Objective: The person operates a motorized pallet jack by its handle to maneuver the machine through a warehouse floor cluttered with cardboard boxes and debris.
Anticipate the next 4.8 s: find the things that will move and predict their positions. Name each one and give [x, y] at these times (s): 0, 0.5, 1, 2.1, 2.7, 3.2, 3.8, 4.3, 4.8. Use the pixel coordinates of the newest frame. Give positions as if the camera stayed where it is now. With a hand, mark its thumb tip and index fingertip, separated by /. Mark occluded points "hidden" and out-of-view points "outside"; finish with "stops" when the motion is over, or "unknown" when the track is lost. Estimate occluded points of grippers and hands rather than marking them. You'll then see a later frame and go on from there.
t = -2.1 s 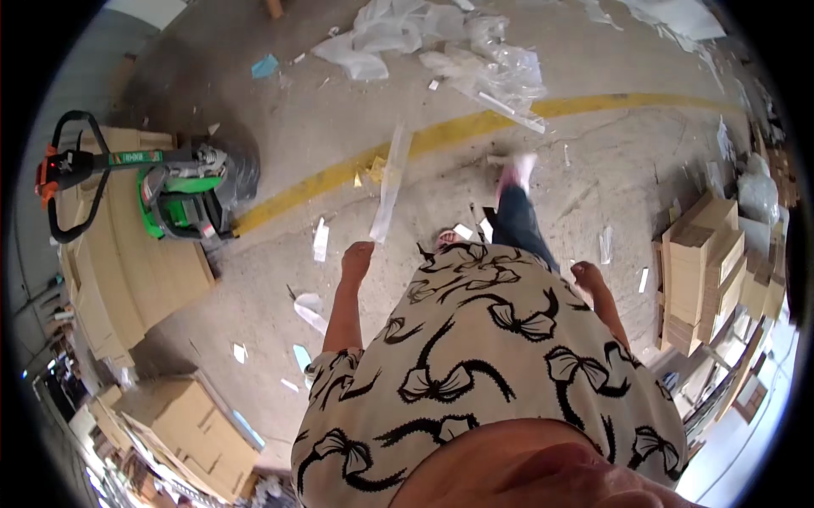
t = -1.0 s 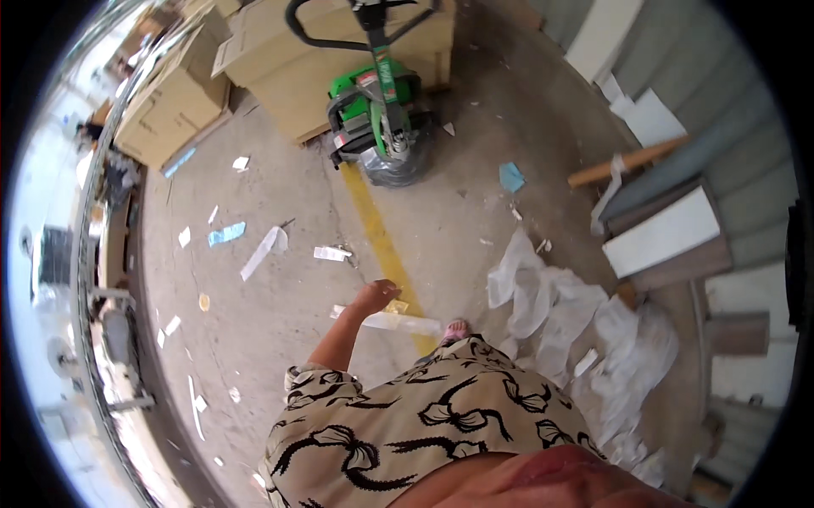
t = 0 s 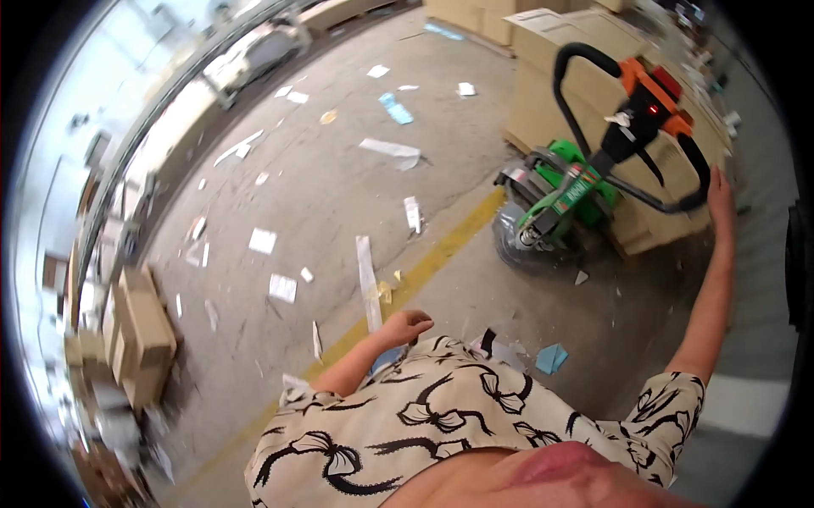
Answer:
green electric pallet jack: [562, 194] [555, 199] [552, 206] [531, 217] [493, 258] [450, 303] [383, 356] [341, 390] [311, 410]
large pallet load of flattened cardboard boxes: [598, 127] [598, 127] [598, 127] [513, 229] [346, 333] [253, 476] [181, 467] [153, 469] [144, 480]
left hand: [428, 319]/[426, 319] [376, 368]/[374, 365] [309, 381]/[311, 380] [271, 431]/[273, 428] [249, 364]/[250, 344] [224, 426]/[222, 409] [194, 447]/[189, 429] [173, 456]/[169, 438] [161, 459]/[156, 446]
right hand: [714, 167]/[713, 166] [688, 171]/[689, 163] [499, 345]/[508, 336] [457, 338]/[480, 324] [340, 420]/[360, 409] [247, 471]/[270, 474] [215, 485]/[231, 487] [190, 486]/[204, 488] [174, 487]/[187, 492]

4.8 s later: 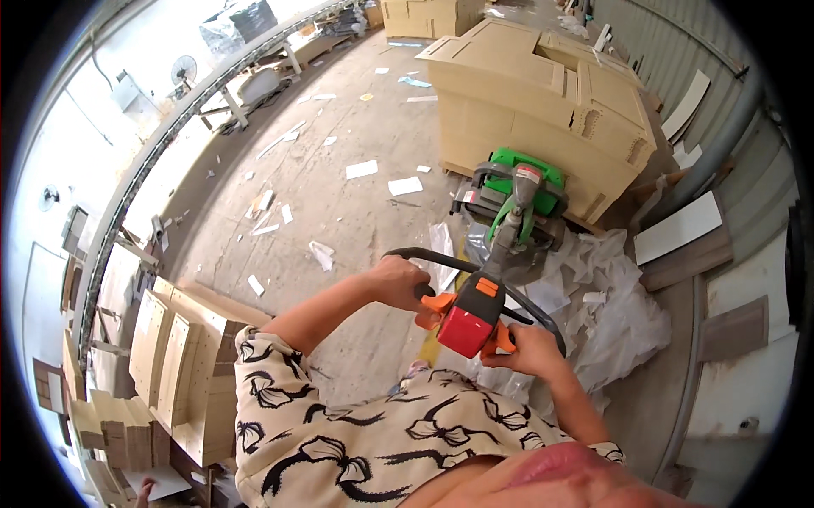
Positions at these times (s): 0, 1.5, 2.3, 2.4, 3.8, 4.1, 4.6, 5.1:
green electric pallet jack: [519, 203] [342, 381] [322, 372] [318, 398] [206, 427] [219, 431] [291, 426] [374, 380]
large pallet load of flattened cardboard boxes: [547, 108] [199, 420] [185, 390] [191, 435] [125, 407] [143, 409] [221, 427] [325, 380]
left hand: [429, 317]/[408, 291] [317, 473]/[305, 440] [303, 467]/[297, 435] [300, 465]/[292, 440] [182, 379]/[186, 361] [192, 374]/[201, 357] [253, 392]/[258, 375] [352, 374]/[349, 356]
right hand: [485, 364]/[512, 344] outside/[397, 502] [375, 504]/[396, 496] outside/[376, 504] [191, 455]/[202, 465] [202, 451]/[214, 465] [270, 455]/[283, 463] [377, 419]/[394, 423]

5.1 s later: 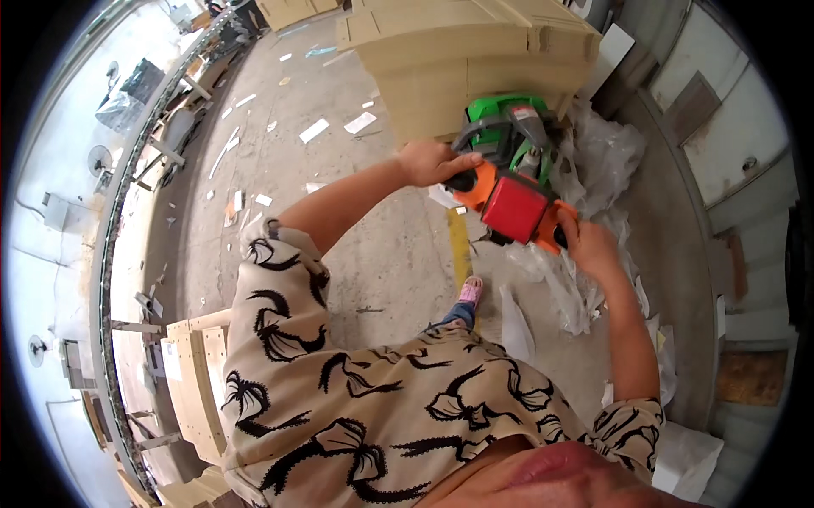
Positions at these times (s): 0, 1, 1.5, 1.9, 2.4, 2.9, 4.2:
green electric pallet jack: [515, 142] [549, 125] [576, 83] [575, 57] [577, 88] [553, 99] [511, 140]
large pallet load of flattened cardboard boxes: [471, 63] [499, 81] [552, 39] [555, 17] [544, 46] [521, 53] [469, 65]
left hand: [477, 159]/[447, 172] [519, 157]/[507, 143] [493, 50]/[487, 50] [495, 24]/[486, 25] [510, 97]/[495, 98] [511, 163]/[495, 146] [472, 239]/[458, 212]
right hand: [560, 214]/[573, 238] [568, 179]/[573, 169] [592, 90]/[599, 97] [597, 54]/[600, 68] [602, 131]/[594, 143] [574, 182]/[580, 173] [537, 256]/[550, 239]

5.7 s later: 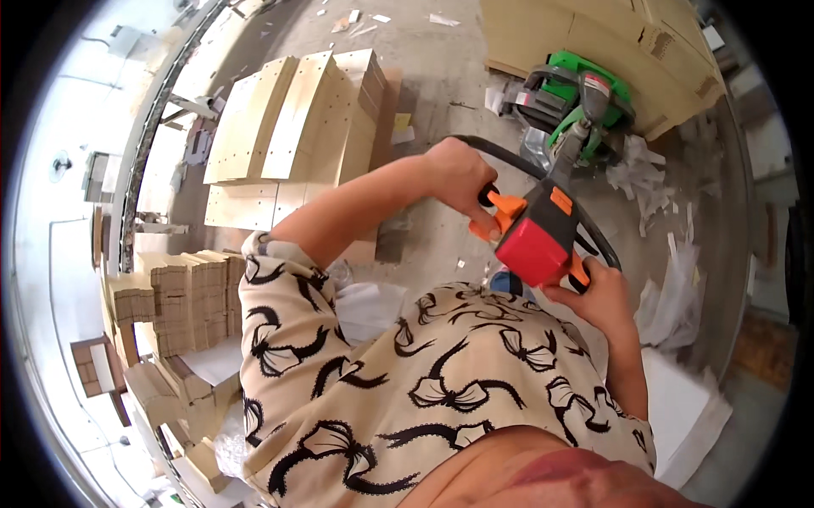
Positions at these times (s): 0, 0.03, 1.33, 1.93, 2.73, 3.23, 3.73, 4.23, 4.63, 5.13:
green electric pallet jack: [579, 104] [572, 115] [402, 448] [330, 415] [489, 327] [638, 239] [704, 169] [714, 114] [725, 102] [731, 95]
large pallet load of flattened cardboard boxes: [604, 44] [600, 54] [438, 468] [265, 369] [554, 175] [669, 129] [693, 66] [681, 26] [688, 14] [697, 23]
left hand: [487, 234]/[467, 190] [481, 252]/[461, 205] [333, 470]/[324, 439] [295, 381]/[283, 344] [358, 225]/[350, 210] [454, 183]/[454, 178] [590, 144]/[572, 136] [643, 99]/[633, 94] [689, 116]/[670, 115] [741, 138]/[721, 135]
right hand: [546, 291]/[583, 281] [540, 308]/[578, 298] outside [359, 479]/[368, 477] [357, 398]/[375, 393] [505, 344]/[504, 342] [661, 269]/[650, 277] [717, 190]/[709, 208] [742, 193]/[735, 214] [765, 192]/[762, 195]

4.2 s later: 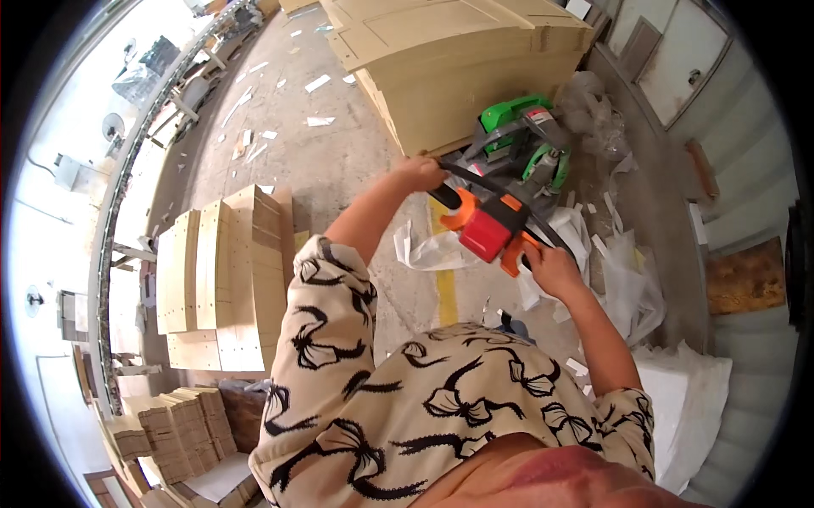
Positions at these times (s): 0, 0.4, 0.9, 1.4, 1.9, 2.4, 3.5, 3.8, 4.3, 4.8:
green electric pallet jack: [524, 146] [543, 113] [563, 86] [555, 58] [541, 35] [529, 15] outside outside outside outside
large pallet load of flattened cardboard boxes: [460, 70] [475, 37] [501, 28] [502, 21] [493, 6] outside outside outside outside outside
left hand: [446, 177]/[440, 172] [498, 164]/[480, 172] [582, 133]/[557, 144] [622, 93]/[595, 105] [613, 52]/[597, 70] [590, 26]/[577, 39] outside outside outside/[448, 1] outside/[419, 0]
right hand: [525, 245]/[533, 255] [577, 214]/[581, 231] [637, 165]/[635, 168] [653, 112]/[652, 120] [640, 67]/[639, 74] [608, 31]/[605, 36] outside outside outside outside

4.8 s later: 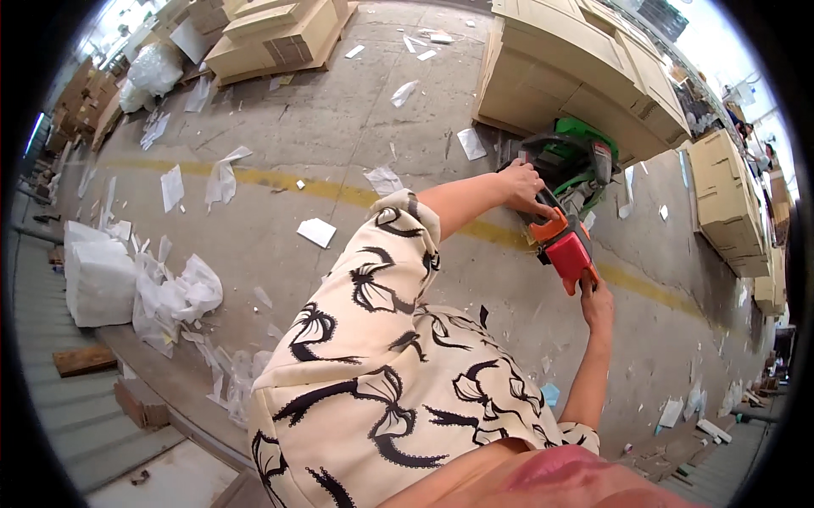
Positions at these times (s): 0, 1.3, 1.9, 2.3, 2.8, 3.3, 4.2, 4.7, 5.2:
green electric pallet jack: [576, 165] [631, 183] [642, 179] [639, 176] [626, 173] [619, 164] [636, 163] [680, 206] [719, 316]
large pallet load of flattened cardboard boxes: [585, 83] [642, 128] [638, 153] [653, 134] [642, 112] [630, 98] [642, 114] [699, 149] [748, 279]
left hand: [553, 222]/[531, 191] [598, 256]/[583, 227] [605, 254]/[598, 227] [601, 250]/[588, 227] [621, 248]/[603, 218] [625, 254]/[605, 223] [620, 264]/[611, 241] [653, 275]/[644, 256] [704, 357]/[699, 347]
right hand: [586, 274]/[594, 284] [640, 275]/[631, 272] [645, 242]/[633, 238] [638, 243]/[629, 238] [647, 237]/[642, 247] [649, 241]/[645, 250] [652, 246]/[649, 260] [709, 301]/[707, 301] [679, 377]/[671, 379]

